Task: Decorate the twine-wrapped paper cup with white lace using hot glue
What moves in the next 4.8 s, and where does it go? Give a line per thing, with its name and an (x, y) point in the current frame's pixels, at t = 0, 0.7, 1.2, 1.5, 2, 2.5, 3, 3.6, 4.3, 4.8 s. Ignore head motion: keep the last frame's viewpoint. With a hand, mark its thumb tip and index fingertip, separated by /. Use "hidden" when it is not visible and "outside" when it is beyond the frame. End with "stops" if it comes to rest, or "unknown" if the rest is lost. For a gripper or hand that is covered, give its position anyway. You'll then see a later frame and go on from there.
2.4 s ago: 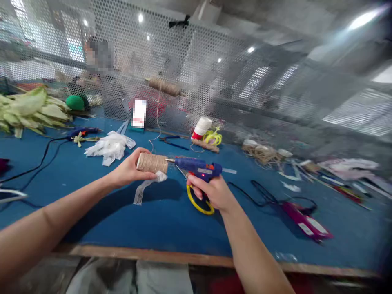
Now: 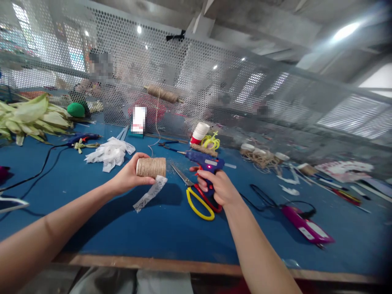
twine-wrapped paper cup: (151, 167) (149, 163) (150, 166) (151, 169) (165, 174) (159, 188) (157, 197) (156, 205) (156, 190) (155, 177)
white lace strip: (151, 193) (152, 183) (155, 186) (155, 184) (159, 172) (156, 175) (159, 181) (161, 189) (166, 174) (164, 173)
blue hot glue gun: (205, 163) (200, 167) stops
left hand: (156, 181)/(149, 160) (152, 167)/(153, 160) (155, 172)/(158, 166) (157, 172)/(160, 169) (152, 194)/(154, 172) (147, 173)/(142, 177) (147, 174)/(139, 180) (151, 180)/(143, 185) (152, 172)/(148, 172) (160, 193)/(159, 166)
right hand: (196, 170)/(193, 171) (197, 166)/(199, 169) (166, 177)/(161, 172) (164, 177)/(160, 176) (175, 177)/(175, 179) (173, 187)/(172, 187) (173, 194)/(172, 193) (172, 201)/(172, 200) (173, 190)/(172, 186) (166, 184)/(162, 181)

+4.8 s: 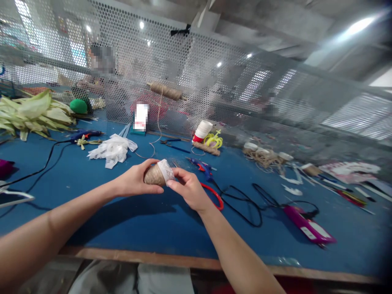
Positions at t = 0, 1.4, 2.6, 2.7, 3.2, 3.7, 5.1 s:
left hand: (162, 191)/(161, 163) (155, 184)/(161, 163) (157, 187)/(160, 162) (158, 186)/(159, 162) (163, 184)/(158, 165) (164, 180)/(160, 170) (155, 188)/(163, 166)
right hand: (168, 181)/(165, 178) (170, 181)/(165, 173) (171, 188)/(163, 175) (172, 188)/(163, 175) (174, 188)/(164, 178) (172, 187)/(164, 180) (175, 175)/(168, 165)

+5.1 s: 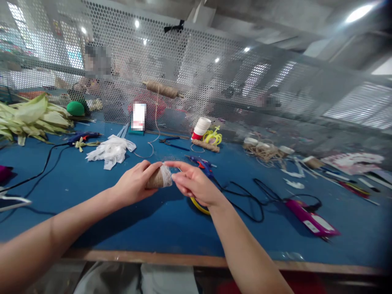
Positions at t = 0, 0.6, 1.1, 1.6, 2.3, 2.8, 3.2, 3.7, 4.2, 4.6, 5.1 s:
twine-wrapped paper cup: (159, 177) (162, 176) (154, 180) (148, 187) (152, 187) (151, 165) (152, 164) (153, 168) stops
white lace strip: (166, 176) (171, 174) (161, 172) (155, 179) (162, 187) (161, 167) (163, 174) (161, 182) (158, 186) (154, 188) (152, 187)
blue hot glue gun: (204, 165) (204, 165) (204, 165) (204, 165) (204, 165) (204, 165) (204, 165) (204, 165) (204, 165) (204, 165) (207, 150)
left hand: (155, 187)/(162, 165) (158, 187)/(168, 163) (152, 161)/(155, 159) (153, 165)/(147, 170) (156, 171)/(154, 164) (157, 180)/(150, 152) (159, 176)/(151, 153) (161, 174)/(154, 166) (161, 178)/(153, 161) (159, 182)/(151, 165) (158, 181)/(152, 163)
right hand: (173, 174)/(166, 164) (170, 171)/(168, 175) (165, 183)/(170, 188) (158, 189)/(165, 194) (162, 181)/(160, 184) (169, 169)/(171, 170) (162, 177)/(167, 183) (167, 174)/(166, 163) (161, 177)/(162, 180) (212, 149)/(209, 157) (203, 160)/(203, 159)

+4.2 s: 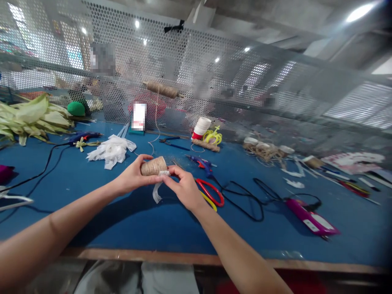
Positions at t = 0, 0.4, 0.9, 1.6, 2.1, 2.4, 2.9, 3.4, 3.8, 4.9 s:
white lace strip: (158, 185) (155, 187) (152, 186) (148, 181) (148, 181) (148, 182) (149, 181) stops
blue hot glue gun: (204, 165) (204, 165) (207, 149) (194, 173) stops
left hand: (162, 177)/(154, 160) (159, 182)/(152, 165) (158, 181)/(153, 163) (154, 174)/(149, 160) (154, 174)/(149, 160) (155, 174)/(150, 161) (154, 174)/(150, 162) (156, 176)/(150, 160) stops
right hand: (161, 177)/(163, 179) (212, 149)/(210, 156) (203, 159)/(204, 159) (185, 179)/(187, 181) (185, 178)/(186, 180) (184, 179)/(191, 189) (185, 177)/(189, 187) (186, 177)/(189, 184) (189, 177)/(194, 185) (187, 177)/(190, 182)

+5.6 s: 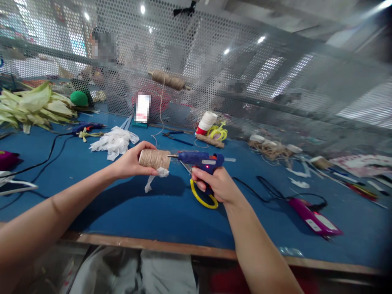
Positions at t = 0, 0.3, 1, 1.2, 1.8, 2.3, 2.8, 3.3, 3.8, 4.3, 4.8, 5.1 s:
white lace strip: (153, 177) (152, 176) (152, 177) (152, 177) (153, 177) (153, 178) (154, 180) (154, 177) (154, 181) (155, 174) (159, 170) (161, 167)
blue hot glue gun: (203, 161) (202, 162) (206, 160) (206, 160) (204, 160) (204, 160) (204, 160) (202, 164) (204, 160) (209, 147) (200, 156) (201, 158)
left hand: (159, 173)/(155, 152) (158, 171)/(154, 151) (158, 172)/(154, 151) (158, 173)/(154, 151) (159, 175)/(156, 152) (160, 175)/(156, 153) (160, 176)/(157, 153) (160, 173)/(155, 154) (162, 178)/(158, 155) (161, 169)/(154, 149) (161, 165)/(153, 150) (161, 162)/(154, 152)
right hand: (192, 168)/(195, 174) (192, 171)/(194, 175) (195, 168)/(199, 175) (195, 169)/(200, 178) (194, 169)/(197, 176) (193, 168)/(196, 174) (192, 168)/(196, 175) (192, 174)/(195, 179) (193, 169)/(196, 176) (200, 149)/(203, 158) (199, 154)/(201, 154) (171, 170)/(165, 161)

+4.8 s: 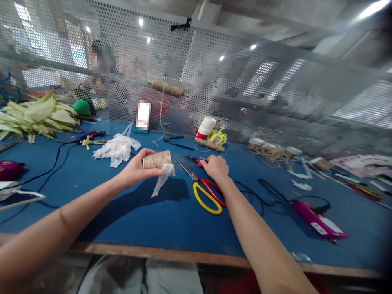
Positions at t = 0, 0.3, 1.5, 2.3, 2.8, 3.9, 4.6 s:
twine-wrapped paper cup: (157, 161) (157, 161) (160, 169) (160, 181) (159, 183) (156, 189) (156, 181)
white lace strip: (162, 177) (164, 174) (169, 180) (159, 163) (161, 165) (161, 175) (163, 173)
left hand: (164, 172)/(156, 157) (164, 169)/(156, 159) (163, 178)/(168, 176) (153, 154)/(151, 155) (155, 157)/(153, 159) (163, 164)/(158, 169) (159, 158)/(170, 171)
right hand: (200, 160)/(202, 159) (174, 177)/(168, 168) (171, 171)/(173, 173) (172, 179)/(170, 179) (173, 182)/(172, 182) (171, 191)/(173, 193) (170, 191)/(168, 184)

